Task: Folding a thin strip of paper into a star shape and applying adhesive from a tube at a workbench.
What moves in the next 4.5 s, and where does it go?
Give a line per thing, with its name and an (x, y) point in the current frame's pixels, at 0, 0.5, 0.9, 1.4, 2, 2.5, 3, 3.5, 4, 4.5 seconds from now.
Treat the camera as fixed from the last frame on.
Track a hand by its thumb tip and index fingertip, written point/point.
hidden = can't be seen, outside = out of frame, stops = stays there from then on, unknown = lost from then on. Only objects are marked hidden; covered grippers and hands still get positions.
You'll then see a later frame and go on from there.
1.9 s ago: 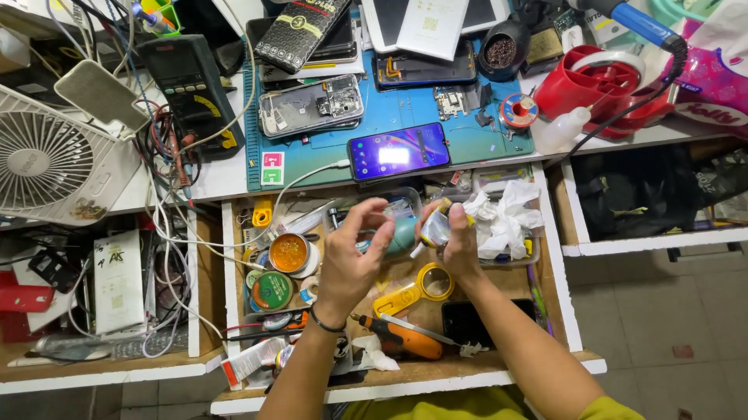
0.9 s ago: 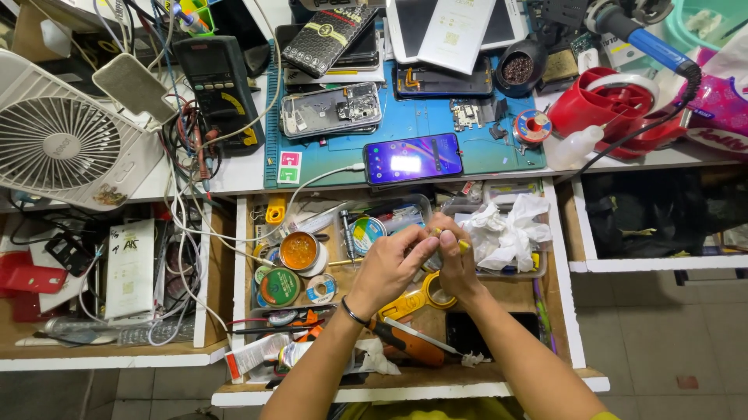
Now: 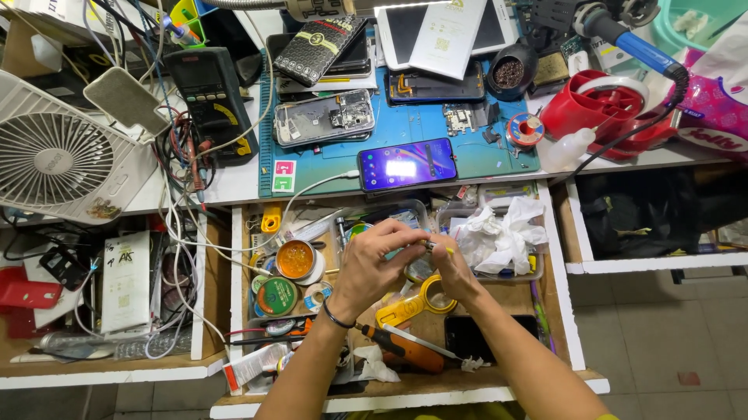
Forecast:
yellow and silver glue tube: (428, 254) (425, 261) (442, 238) (424, 246) (433, 249) (418, 256) (410, 251) stops
left hand: (423, 249)/(429, 238) (421, 254)/(427, 246) (400, 238)/(402, 219) (434, 254)/(420, 249) (435, 246)/(437, 231) (422, 242)/(422, 235) (415, 240)/(416, 233) (398, 223)/(404, 213) (408, 230)/(412, 229) (407, 239)/(407, 231)
right hand: (440, 244)/(414, 260) (425, 250)/(423, 273) (467, 219)/(438, 244) (440, 234)/(426, 259) (445, 241)/(427, 268) (423, 243)/(406, 256) (419, 249)/(412, 266) (414, 233)/(421, 266) (417, 246)/(402, 257) (417, 237)/(398, 247)

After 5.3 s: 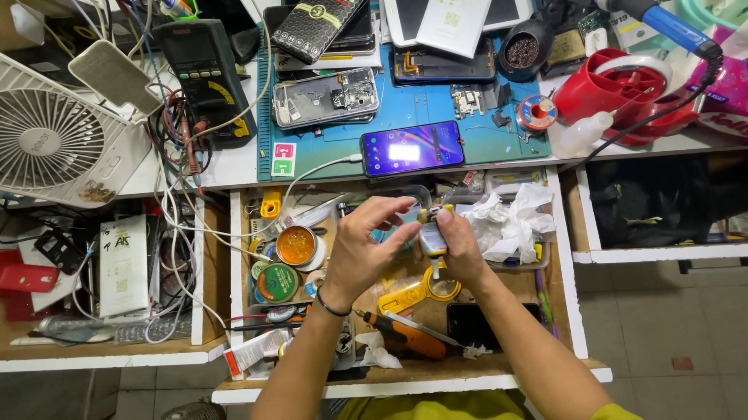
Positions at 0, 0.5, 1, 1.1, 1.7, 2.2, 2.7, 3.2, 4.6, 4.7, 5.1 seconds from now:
yellow and silver glue tube: (432, 236) (426, 235) (423, 235) (426, 234) (439, 219) (433, 228) (432, 229) (428, 232) (440, 246) (443, 250) (458, 256)
left hand: (418, 227)/(416, 201) (422, 221)/(427, 216) (419, 216)/(417, 218) (420, 217)/(420, 221) (394, 207)/(394, 207) (414, 210)/(415, 207) (420, 214)/(418, 208) (423, 217)/(414, 211) (422, 223)/(421, 221) (424, 229)/(424, 227) (436, 237)/(434, 192)
right hand: (438, 211)/(418, 241) (435, 221)/(421, 238) (429, 219)/(425, 238) (429, 218)/(424, 238) (454, 202)/(442, 228) (444, 210)/(437, 237) (446, 213)/(438, 237) (442, 218)/(428, 238) (441, 219)/(415, 248) (441, 220)/(427, 257) (447, 225)/(452, 260)

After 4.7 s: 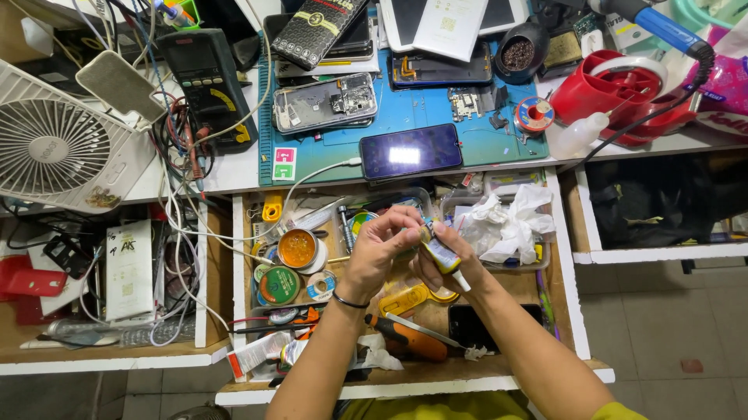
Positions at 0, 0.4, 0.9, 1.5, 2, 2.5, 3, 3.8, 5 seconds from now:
yellow and silver glue tube: (442, 253) (457, 259) (424, 242) (423, 242) (419, 234) (426, 232) (424, 236) (428, 228) (426, 248)
left hand: (422, 232)/(422, 230) (433, 240)/(432, 196) (416, 227)/(408, 208) (417, 232)/(411, 214) (410, 227)/(407, 206) (418, 228)/(415, 205) (410, 231)/(397, 199) (416, 233)/(420, 218) (417, 243)/(417, 201)
right hand: (440, 223)/(426, 260) (445, 228)/(450, 263) (432, 223)/(419, 242) (428, 228)/(423, 248) (414, 225)/(405, 233) (423, 221)/(417, 231) (414, 222)/(410, 239) (427, 216)/(424, 233) (420, 233)/(426, 256)

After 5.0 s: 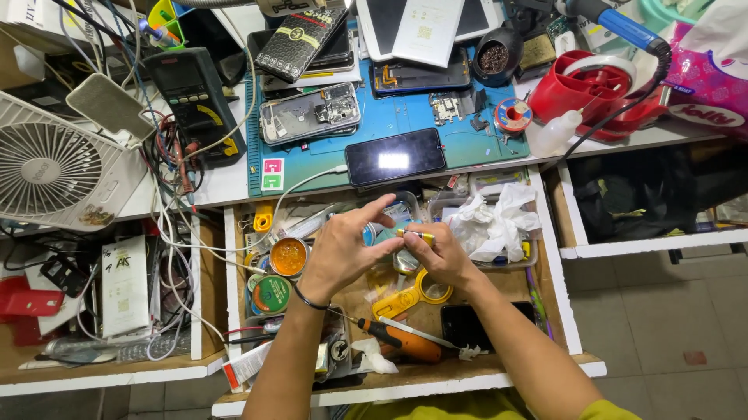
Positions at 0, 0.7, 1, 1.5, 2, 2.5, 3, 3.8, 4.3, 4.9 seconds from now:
yellow and silver glue tube: (410, 249) (478, 191) (486, 190) (487, 190) (487, 188) (487, 188) (476, 187) (464, 189) (456, 195) (454, 201)
left hand: (399, 244)/(397, 203) (410, 186)/(419, 151) (417, 181)/(421, 123) (423, 182)/(440, 127) (415, 179)/(435, 113) (381, 186)/(394, 118) (385, 185)/(392, 129) (447, 201)/(450, 197) (445, 209)/(443, 197) (447, 214)/(444, 202)
right hand: (403, 234)/(411, 256) (503, 178)/(477, 191) (511, 179)/(486, 192) (510, 177)/(484, 188) (511, 176)/(483, 185) (512, 175)/(484, 185) (497, 169)/(464, 166) (484, 175)/(457, 185) (476, 182)/(456, 201) (470, 184)/(451, 204)

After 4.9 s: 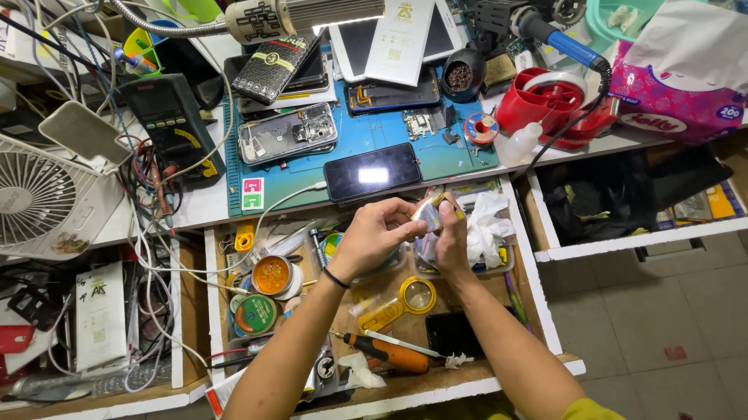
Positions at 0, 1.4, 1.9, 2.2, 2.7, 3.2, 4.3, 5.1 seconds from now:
yellow and silver glue tube: (431, 215) (429, 216) (646, 164) (623, 143) (601, 183) (605, 204) (618, 215) (609, 212)
red tape dispenser: (549, 106) (549, 106) (549, 106) (554, 105) (560, 101) (557, 100) (563, 97) (567, 101)
translucent white squeeze bottle: (519, 145) (519, 145) (519, 145) (519, 145) (519, 145) (528, 144) (519, 124) (519, 124)
left hand: (425, 228)/(422, 216) (420, 215)/(420, 197) (444, 148)/(459, 152) (510, 118)/(527, 99) (522, 96)/(538, 78) (530, 167)/(520, 121) (589, 168)/(574, 137) (584, 145)/(576, 144)
right hand: (445, 198)/(429, 218) (442, 201)/(426, 208) (672, 147)/(653, 121) (647, 123)/(631, 101) (621, 163)/(601, 137) (630, 189)/(615, 169) (646, 204)/(627, 186) (637, 199)/(617, 183)

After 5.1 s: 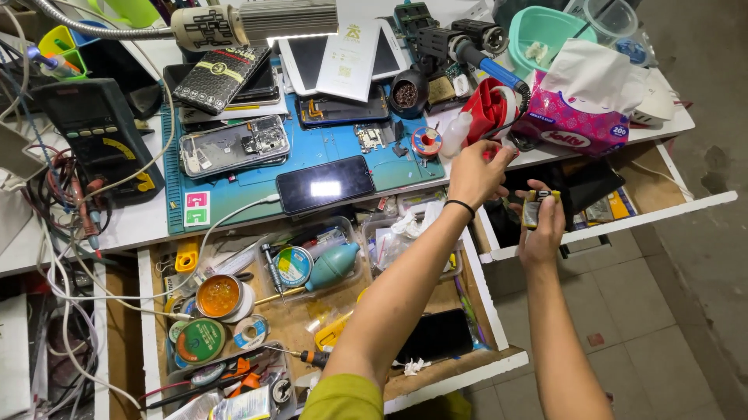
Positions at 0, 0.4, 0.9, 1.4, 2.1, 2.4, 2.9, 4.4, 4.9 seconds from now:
left hand: (509, 150)/(503, 150) (521, 146)/(518, 147) (508, 141)/(506, 139) (501, 142)/(498, 139) (501, 143)/(502, 142) (497, 148)/(500, 150) (492, 155)/(492, 159) (491, 155)/(479, 159) (491, 157)/(482, 157)

